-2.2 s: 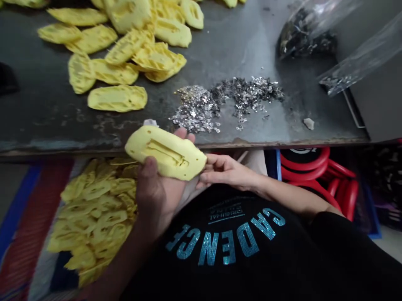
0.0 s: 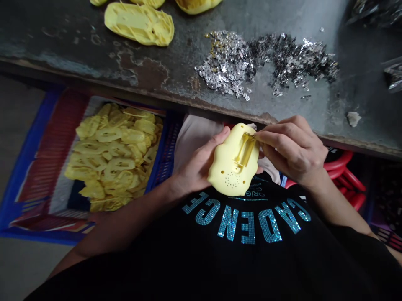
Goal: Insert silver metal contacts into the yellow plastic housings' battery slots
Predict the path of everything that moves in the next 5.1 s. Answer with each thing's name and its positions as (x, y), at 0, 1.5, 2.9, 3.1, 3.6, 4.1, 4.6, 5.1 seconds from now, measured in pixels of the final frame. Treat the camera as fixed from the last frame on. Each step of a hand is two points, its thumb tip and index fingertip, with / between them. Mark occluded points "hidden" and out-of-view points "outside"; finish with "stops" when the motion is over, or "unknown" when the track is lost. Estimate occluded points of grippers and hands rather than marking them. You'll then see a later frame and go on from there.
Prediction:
yellow plastic housing: (235, 161) (238, 163) (231, 154) (186, 114) (209, 127) (234, 142) (241, 150) (240, 149)
small silver metal contact: (253, 135) (261, 139) hidden hidden hidden hidden hidden hidden
small silver metal contact: hidden hidden hidden (248, 94) (250, 104) (254, 130) (251, 135) (245, 136)
right hand: (259, 146)/(249, 140) (263, 142)/(263, 144) (229, 143)/(225, 134) (244, 105)/(243, 105) (250, 108)/(251, 111) (256, 134)/(256, 133) (250, 139)/(251, 136) (253, 134)/(251, 142)

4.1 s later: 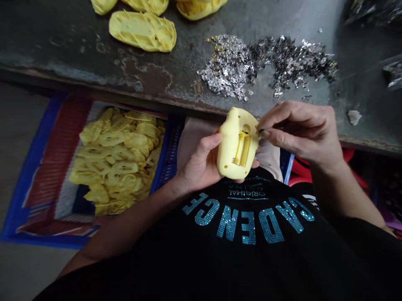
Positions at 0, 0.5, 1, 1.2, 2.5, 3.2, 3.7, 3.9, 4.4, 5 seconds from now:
yellow plastic housing: (238, 144) (245, 152) (244, 150) (243, 150) (249, 152) (254, 155) (254, 155) (253, 154) (251, 149) (250, 135)
small silver metal contact: (259, 132) (256, 137) (249, 138) (250, 138) (253, 144) (260, 143) (261, 141) hidden hidden hidden
left hand: (227, 132)/(251, 131) (235, 139)/(257, 138) (233, 137)/(256, 135) (232, 137)/(256, 135) (240, 141)/(256, 135) (248, 141)/(264, 139) (247, 143)/(263, 141) (250, 150)/(250, 128) (253, 154)/(252, 138) (244, 140)/(242, 128)
right hand: (260, 136)/(260, 134) (255, 141)/(255, 138) (256, 135)/(255, 143) (255, 136)/(255, 144) (256, 143)/(259, 146) (261, 142)/(266, 147) (267, 142)/(265, 138) (258, 148)/(259, 129) (255, 146)/(256, 121) (254, 134)/(256, 105)

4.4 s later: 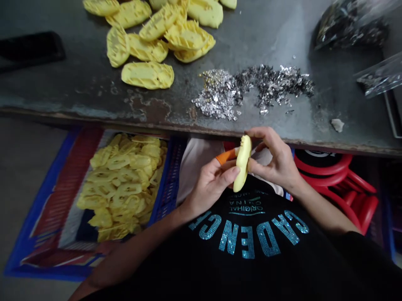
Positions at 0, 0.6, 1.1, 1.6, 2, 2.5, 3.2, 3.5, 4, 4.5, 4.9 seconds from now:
yellow plastic housing: (242, 163) (240, 150) (213, 144) (218, 145) (216, 145) (220, 144) (227, 150) (230, 156) (234, 161) (237, 158) (238, 160)
small silver metal contact: hidden hidden hidden hidden hidden (257, 115) (252, 125) (242, 145) (241, 149) (243, 150) hidden
left hand: (242, 168)/(243, 153) (235, 155)/(234, 143) (203, 142)/(212, 128) (208, 138)/(222, 130) (206, 139)/(220, 132) (209, 137)/(226, 134) (214, 137)/(235, 129) (219, 143)/(242, 137) (223, 145)/(248, 139) (225, 151)/(238, 136) (240, 178)/(234, 141)
right hand: (247, 159)/(244, 138) (244, 148)/(242, 124) (242, 100)/(241, 105) (268, 105)/(264, 110) (241, 102)/(238, 105) (262, 117)/(261, 119) (255, 124)/(254, 126) (244, 144)/(243, 146) (243, 155)/(243, 156) (250, 151)/(246, 142) (234, 159)/(234, 133)

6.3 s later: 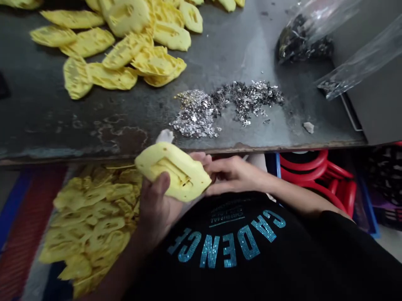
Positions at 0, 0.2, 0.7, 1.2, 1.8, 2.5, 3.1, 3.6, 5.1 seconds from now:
yellow plastic housing: (173, 171) (202, 180) (209, 185) (207, 183) (212, 184) (227, 188) (228, 188) (227, 188) hidden
small silver metal contact: hidden hidden hidden (248, 133) (255, 131) (230, 165) (233, 170) (233, 172) hidden
left hand: (163, 169)/(183, 151) (185, 152)/(219, 159) (199, 157)/(226, 160) (198, 156)/(224, 159) (204, 156)/(229, 159) (214, 162)/(241, 169) (218, 167)/(240, 170) (215, 167)/(240, 170) unknown
right hand: (203, 200)/(202, 189) (254, 128)/(250, 131) (252, 133)/(248, 135) (252, 134)/(251, 133) (260, 133)/(257, 136) (235, 170)/(231, 168) (241, 176)/(231, 174) (244, 176)/(233, 174) (217, 142)/(216, 141)

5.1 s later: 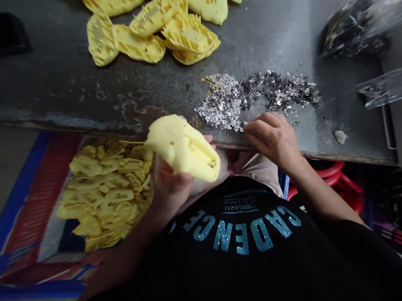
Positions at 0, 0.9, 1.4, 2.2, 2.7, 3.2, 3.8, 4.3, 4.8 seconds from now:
yellow plastic housing: hidden (244, 178) (249, 185) (246, 183) (245, 179) (247, 169) (233, 155) (228, 158) (230, 158)
small silver metal contact: (242, 129) (252, 171) (252, 171) (248, 170) hidden hidden hidden hidden hidden
right hand: (242, 136)/(240, 136) (253, 167)/(257, 169) (251, 171)/(262, 170) (256, 176)/(251, 170) (248, 176)/(251, 151) (256, 162)/(258, 145) (274, 121)/(273, 123) (264, 123)/(260, 126) (271, 125)/(266, 127)

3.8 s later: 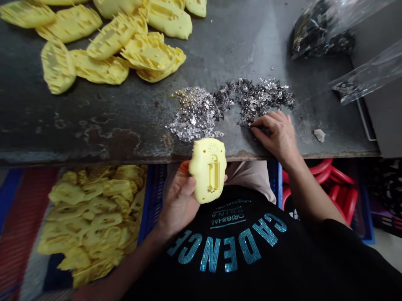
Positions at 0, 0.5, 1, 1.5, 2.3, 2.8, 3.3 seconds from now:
yellow plastic housing: (209, 171) (203, 175) (204, 175) (202, 174) (196, 174) (196, 173) (206, 184)
small silver metal contact: hidden hidden hidden hidden (229, 121) (230, 125) (219, 172)
left hand: (196, 175)/(200, 161) (196, 178)/(209, 158) (197, 177)/(211, 158) (190, 178)/(208, 158) (180, 177)/(201, 154) (183, 176)/(201, 150) (183, 183)/(221, 163)
right hand: (254, 128)/(253, 129) (243, 131)/(240, 134) (249, 133)/(246, 134) (240, 118)/(239, 119) (233, 122)/(231, 121) (233, 128)/(229, 126) (223, 174)/(222, 171)

